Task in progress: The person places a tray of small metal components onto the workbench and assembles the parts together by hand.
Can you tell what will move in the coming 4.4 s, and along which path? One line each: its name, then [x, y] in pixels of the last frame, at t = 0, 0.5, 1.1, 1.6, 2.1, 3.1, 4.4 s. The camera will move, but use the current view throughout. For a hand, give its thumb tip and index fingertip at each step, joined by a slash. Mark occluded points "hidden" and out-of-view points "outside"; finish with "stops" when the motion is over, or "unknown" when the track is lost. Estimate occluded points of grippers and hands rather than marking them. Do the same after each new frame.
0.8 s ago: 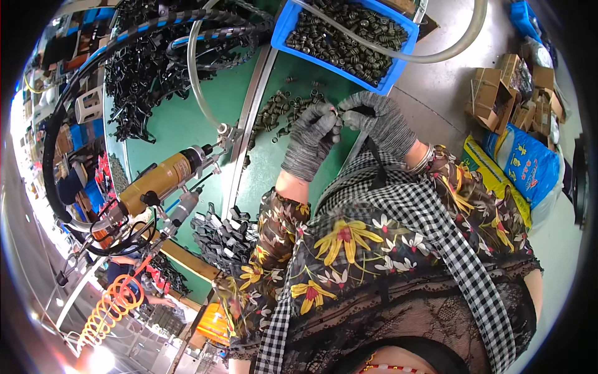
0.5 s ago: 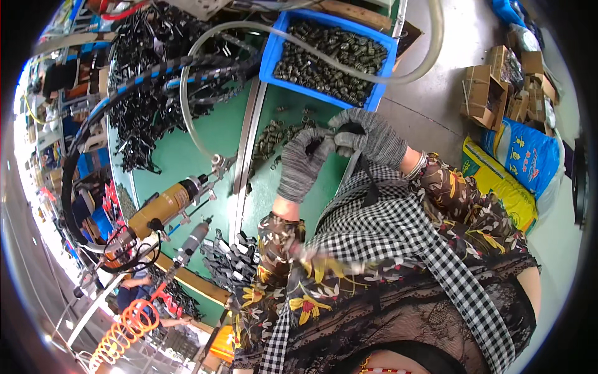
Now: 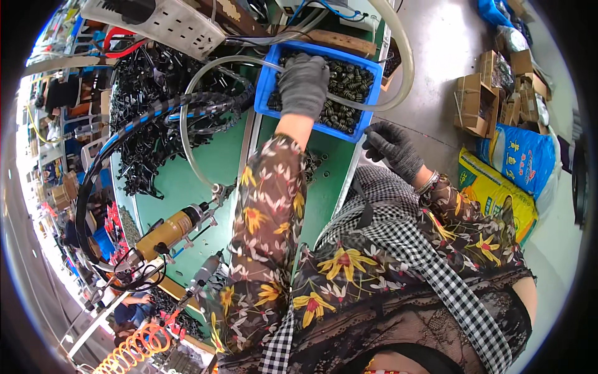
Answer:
handful of metal springs: [305, 62] [266, 132] [249, 179] stops
left hand: [333, 70]/[326, 64] [280, 127]/[276, 124] [298, 162]/[291, 160] [300, 152]/[296, 149] [282, 147]/[276, 143] [327, 157]/[331, 149] [329, 155]/[323, 151]
right hand: [376, 136]/[371, 133] [343, 168]/[338, 153] [318, 138]/[301, 129] [388, 87]/[384, 80] [385, 62]/[382, 53] [347, 153]/[343, 146] [382, 144]/[382, 135]

